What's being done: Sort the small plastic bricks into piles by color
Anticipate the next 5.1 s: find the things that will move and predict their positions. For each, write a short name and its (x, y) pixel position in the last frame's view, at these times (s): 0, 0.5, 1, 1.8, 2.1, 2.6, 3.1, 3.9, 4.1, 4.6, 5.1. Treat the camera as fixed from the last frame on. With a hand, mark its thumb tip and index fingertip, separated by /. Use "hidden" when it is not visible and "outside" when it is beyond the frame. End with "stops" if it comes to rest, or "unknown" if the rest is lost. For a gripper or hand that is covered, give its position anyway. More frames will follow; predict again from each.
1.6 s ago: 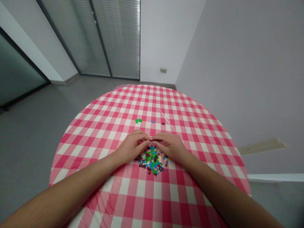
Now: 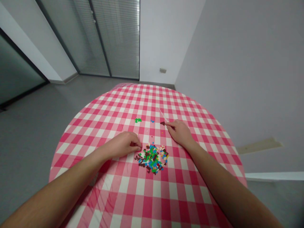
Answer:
small dark brown brick: (165, 151) (165, 151) (164, 151) (169, 125) (169, 126) (167, 125) (166, 124) stops
left hand: (141, 147)/(141, 151) (137, 153)/(138, 157) (137, 156)/(137, 159) (140, 156)/(136, 157) stops
right hand: (168, 125)/(165, 123) (169, 150)/(164, 153) (168, 149)/(163, 152) (170, 126)/(170, 124) (170, 127)/(167, 126) (169, 126)/(166, 126) (169, 127)/(166, 126) (168, 129)/(166, 128) (169, 146)/(166, 146) (171, 157)/(167, 159) (169, 161)/(165, 159)

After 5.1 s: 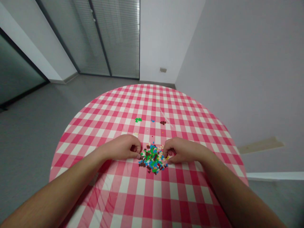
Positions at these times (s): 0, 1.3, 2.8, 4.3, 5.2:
small yellow brick: (167, 158) (167, 132) hidden (166, 131) hidden
right hand: (170, 161)/(166, 159) (169, 133)/(164, 129) (163, 131)/(160, 132) (163, 163)/(162, 167) (165, 139)/(165, 136)

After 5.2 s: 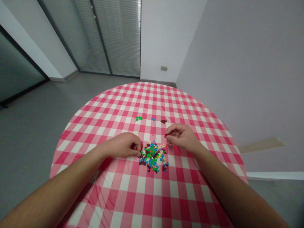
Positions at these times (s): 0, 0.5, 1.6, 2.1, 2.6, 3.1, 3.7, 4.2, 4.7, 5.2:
small red brick: (166, 136) (161, 135) (160, 134) (158, 137) (159, 137) (154, 136) stops
small blue brick: hidden hidden hidden hidden hidden (154, 141) (155, 139) (162, 126) (159, 130) (160, 130)
right hand: (166, 138)/(166, 135) (162, 138)/(160, 134) (161, 134)/(159, 135) (159, 137)/(156, 139) (162, 136)/(156, 132) (157, 137)/(152, 134) (157, 138)/(155, 140) (163, 128)/(161, 122) (161, 131)/(157, 125) (160, 131)/(157, 129)

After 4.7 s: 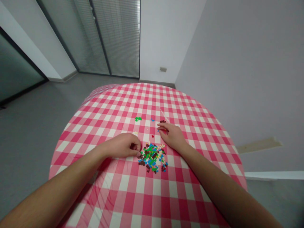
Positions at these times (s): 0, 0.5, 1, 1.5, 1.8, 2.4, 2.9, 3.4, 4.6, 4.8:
small blue brick: (158, 130) (159, 130) (161, 127) (163, 123) (155, 119) (153, 118) stops
small yellow brick: hidden hidden hidden hidden hidden hidden hidden (162, 144) (163, 133) (166, 133)
left hand: (139, 153)/(134, 155) (139, 153)/(135, 154) (138, 153)/(135, 155) (139, 154)/(135, 155) (139, 153)/(135, 155) (139, 153)/(136, 155) (138, 153)/(137, 155) (141, 148)/(144, 150) (139, 151)/(141, 153) (139, 151)/(142, 153)
right hand: (161, 131)/(157, 125) (160, 132)/(157, 129) (162, 129)/(160, 131) (165, 124)/(163, 127) (157, 118)/(155, 121) (152, 117)/(152, 122) (157, 129)/(153, 130) (166, 143)/(161, 145) (165, 134)/(163, 135) (168, 134)/(166, 135)

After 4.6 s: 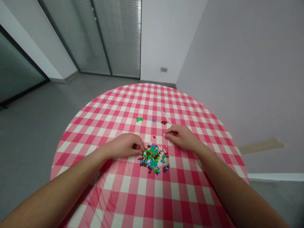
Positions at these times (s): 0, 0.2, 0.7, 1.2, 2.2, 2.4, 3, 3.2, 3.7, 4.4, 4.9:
small yellow brick: (164, 134) (167, 134) (169, 138) (168, 130) hidden hidden hidden hidden hidden hidden hidden
left hand: (141, 152)/(143, 154) (141, 152)/(143, 154) (141, 152)/(144, 154) (141, 152)/(143, 154) (141, 152)/(143, 155) (141, 152)/(143, 155) (140, 156)/(141, 159) (140, 156)/(142, 159) (139, 150)/(143, 152) (137, 132)/(137, 134) (136, 129)/(138, 131)
right hand: (167, 135)/(165, 136) (170, 135)/(168, 136) (173, 139)/(171, 141) (170, 131)/(168, 131) (163, 138)/(160, 138) (159, 137)/(157, 136) (153, 136)/(152, 137) (151, 136)/(150, 136) (148, 135)/(147, 136) unknown

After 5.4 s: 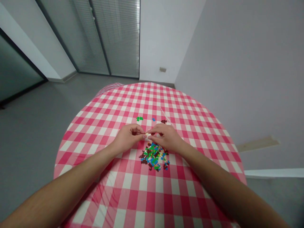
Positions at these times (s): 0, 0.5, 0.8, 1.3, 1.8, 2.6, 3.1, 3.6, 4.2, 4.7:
small cream brick: (147, 134) (150, 135) (162, 133) (161, 134) stops
small cream brick: hidden hidden hidden hidden (163, 146) (164, 145) (168, 133) (167, 134) (167, 135) (164, 135)
right hand: (148, 137)/(146, 136) (154, 136)/(153, 136) (164, 133)/(163, 133) (165, 135)/(162, 135) (160, 136)/(158, 135) (169, 145)/(165, 148) (171, 134)/(168, 133) (170, 135)/(166, 134) (169, 135)/(167, 138) (166, 135)/(164, 137)

